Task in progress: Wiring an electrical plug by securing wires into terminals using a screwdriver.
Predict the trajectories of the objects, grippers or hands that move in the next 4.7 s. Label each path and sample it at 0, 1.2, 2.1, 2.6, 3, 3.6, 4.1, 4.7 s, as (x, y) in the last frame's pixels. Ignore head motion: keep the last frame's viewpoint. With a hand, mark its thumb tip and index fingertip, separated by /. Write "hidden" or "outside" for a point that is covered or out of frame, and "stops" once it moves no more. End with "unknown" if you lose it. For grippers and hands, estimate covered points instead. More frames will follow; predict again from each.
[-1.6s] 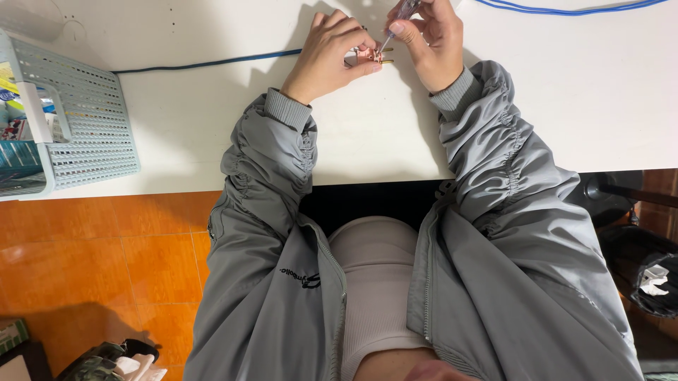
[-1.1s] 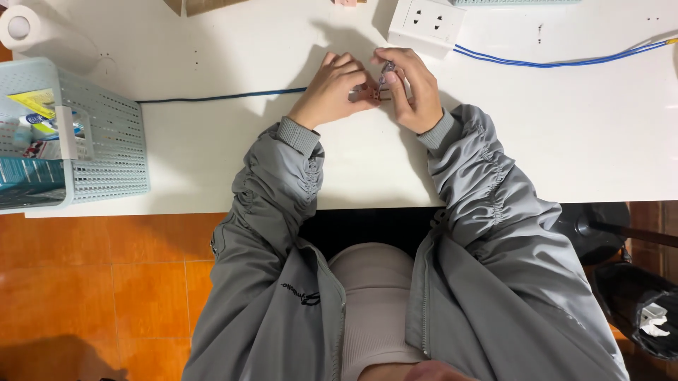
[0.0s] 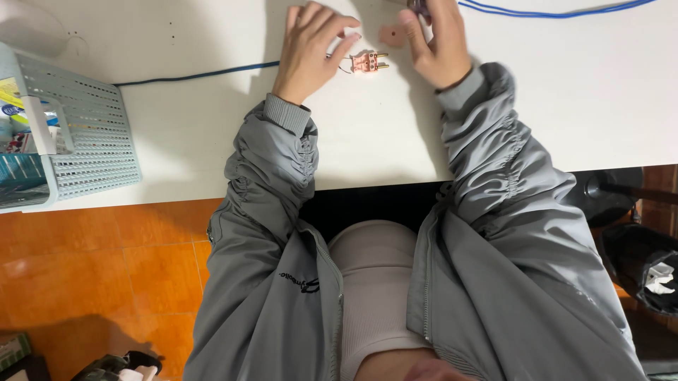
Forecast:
clear-handled screwdriver: (417, 5) (406, 42) (397, 37) (374, 38) (367, 43) (389, 39) (387, 32) (395, 20)
pink two-pin plug: (367, 62) (372, 59) (366, 41) outside outside (351, 7) (356, 10) (359, 12)
pink plug cover: (393, 36) (373, 58) (366, 40) outside outside (351, 9) (356, 10) (359, 11)
left hand: (359, 40)/(356, 30) (378, 64)/(366, 55) (362, 52)/(369, 35) (317, 7)/outside (332, 6)/outside (351, 26)/(354, 11) (355, 27)/(364, 12) (354, 23)/(365, 11)
right hand: (404, 16)/(411, 15) (366, 66)/(378, 48) (364, 48)/(376, 29) (359, 39)/(352, 34) (355, 48)/(350, 38) (359, 32)/(362, 27) (358, 25)/(358, 22) (362, 18)/(365, 8)

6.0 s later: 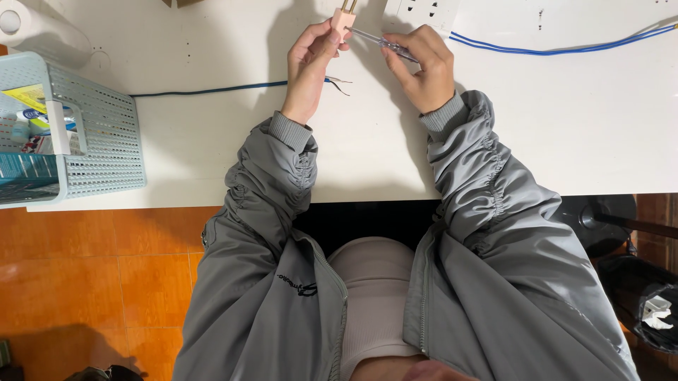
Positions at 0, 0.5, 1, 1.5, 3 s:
pink two-pin plug: (342, 21) (351, 28) stops
pink plug cover: (342, 21) (351, 28) stops
left hand: (334, 38)/(338, 25) (348, 46)/(346, 40) (351, 48)/(347, 43) (349, 47)/(345, 41) (348, 44)/(345, 40)

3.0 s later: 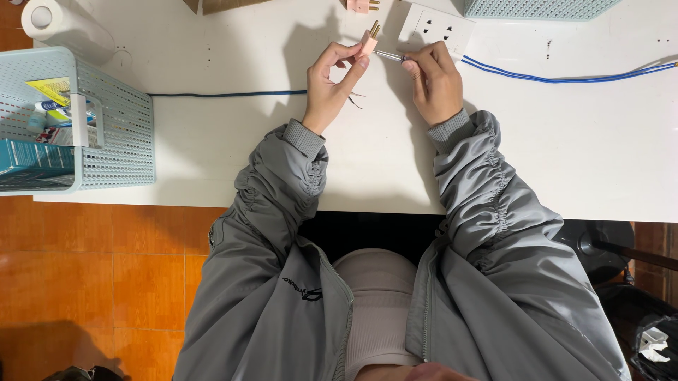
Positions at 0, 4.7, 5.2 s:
clear-handled screwdriver: (394, 57) (426, 83) (416, 85)
left hand: (363, 58)/(361, 54) (407, 116)/(402, 97) (407, 114)/(390, 102)
right hand: (407, 61)/(405, 54) (434, 72)/(435, 73) (409, 90)/(418, 77)

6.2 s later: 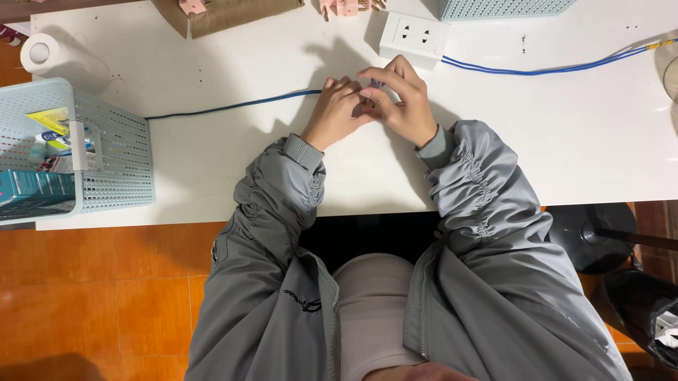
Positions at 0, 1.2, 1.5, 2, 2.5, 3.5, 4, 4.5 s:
clear-handled screwdriver: (376, 85) (383, 80) (384, 82) (381, 85) (384, 81) (411, 108) (404, 111) (395, 115)
pink two-pin plug: (369, 108) (374, 104) (375, 104) (370, 106) (374, 105) (360, 86) (351, 79) (342, 73)
pink plug cover: hidden (374, 104) (375, 104) (371, 106) (374, 105) (360, 86) hidden hidden
left hand: (375, 112)/(366, 101) (377, 116)/(364, 105) (377, 116)/(364, 105) (377, 117)/(364, 106) (378, 117)/(363, 106) (347, 75)/(348, 88) unknown
right hand: (365, 89)/(362, 74) (380, 84)/(374, 64) (380, 83)/(373, 64) (374, 88)/(371, 68) (381, 81)/(376, 59) (384, 101)/(383, 102) (378, 108)/(370, 103) (369, 109)/(362, 107)

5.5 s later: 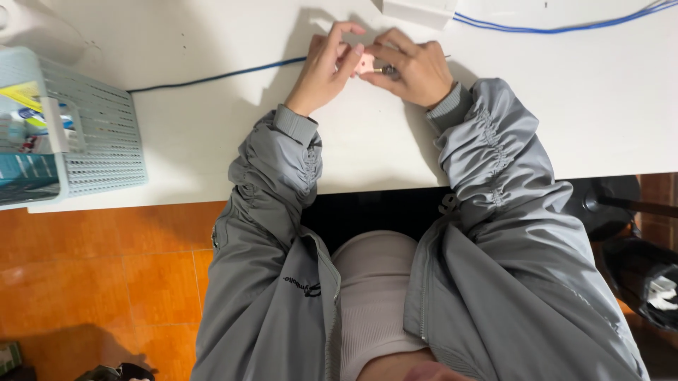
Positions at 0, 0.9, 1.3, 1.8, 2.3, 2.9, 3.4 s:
clear-handled screwdriver: (398, 69) (428, 52) (410, 52) (384, 52) stops
pink plug cover: (364, 62) (397, 49) stops
left hand: (361, 49)/(364, 36) (360, 75)/(352, 47) (377, 76)/(372, 68) (377, 78)/(368, 69) (377, 78)/(368, 70) (375, 79)/(357, 74) (375, 78)/(360, 73)
right hand: (362, 74)/(365, 49) (402, 54)/(412, 53) unknown

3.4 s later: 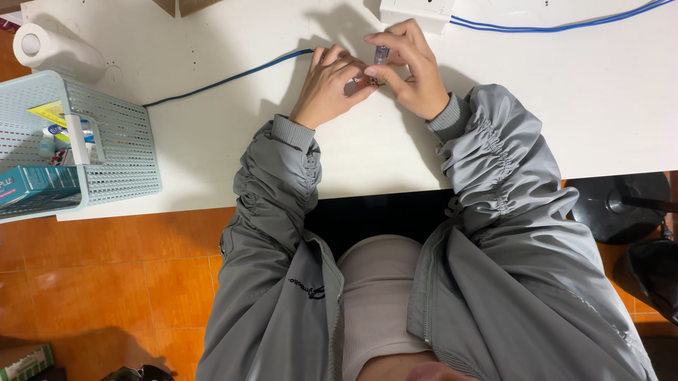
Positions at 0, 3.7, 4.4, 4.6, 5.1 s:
clear-handled screwdriver: (380, 57) hidden (437, 33) stops
dark blue cable with stripped ends: (231, 78) (230, 87) (240, 93) stops
left hand: (376, 86)/(360, 81) (328, 47)/(328, 57) (356, 64)/(351, 72) (356, 63)/(352, 73) (359, 69)/(356, 79)
right hand: (367, 66)/(368, 39) (397, 58)/(407, 39) (368, 65)/(370, 56) (371, 64)/(372, 57) (372, 61)/(377, 62)

